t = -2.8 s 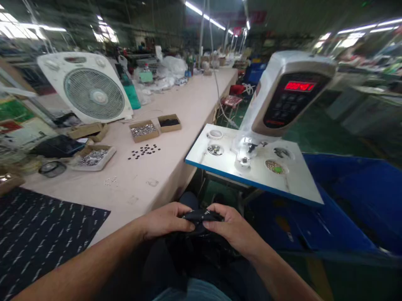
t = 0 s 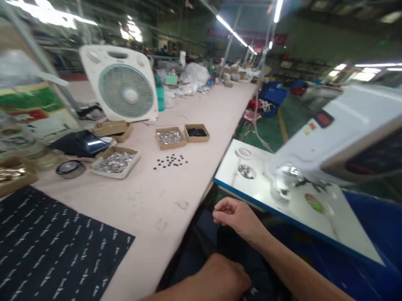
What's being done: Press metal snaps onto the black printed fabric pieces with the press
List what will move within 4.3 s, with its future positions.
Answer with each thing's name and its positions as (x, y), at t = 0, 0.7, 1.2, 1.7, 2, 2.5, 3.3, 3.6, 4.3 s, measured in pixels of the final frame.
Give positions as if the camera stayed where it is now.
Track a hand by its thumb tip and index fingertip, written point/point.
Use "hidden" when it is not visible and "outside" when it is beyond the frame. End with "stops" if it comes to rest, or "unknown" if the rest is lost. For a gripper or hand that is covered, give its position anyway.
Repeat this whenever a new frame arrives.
small metal snap part: (214, 217) outside outside outside outside hidden hidden hidden hidden
right hand: (213, 213)/(215, 213) outside outside outside outside outside outside outside outside

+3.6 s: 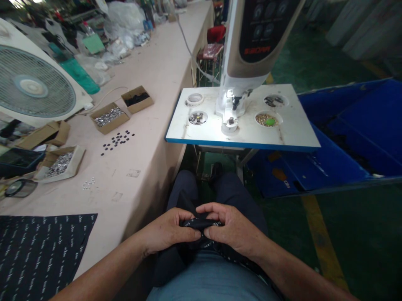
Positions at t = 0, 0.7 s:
right hand: (207, 234)/(195, 213) (208, 242)/(195, 216)

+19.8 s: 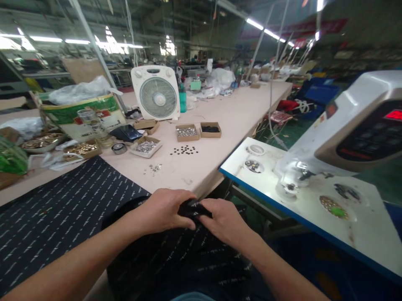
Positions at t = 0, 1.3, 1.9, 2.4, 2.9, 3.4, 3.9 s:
black printed fabric piece: (179, 247) (186, 246) (191, 240) (197, 228) (185, 225) (193, 248) (198, 254)
left hand: (193, 223)/(195, 205) (198, 205)/(195, 216) (182, 214)/(180, 213) (187, 196)/(184, 201) (189, 202)/(184, 206) (209, 243)/(208, 230) (191, 217)/(198, 219)
right hand: (196, 213)/(195, 214) (208, 209)/(207, 210) (215, 198)/(214, 202) (230, 193)/(226, 193) (214, 200)/(210, 171) (220, 215)/(214, 217) (214, 230)/(215, 236)

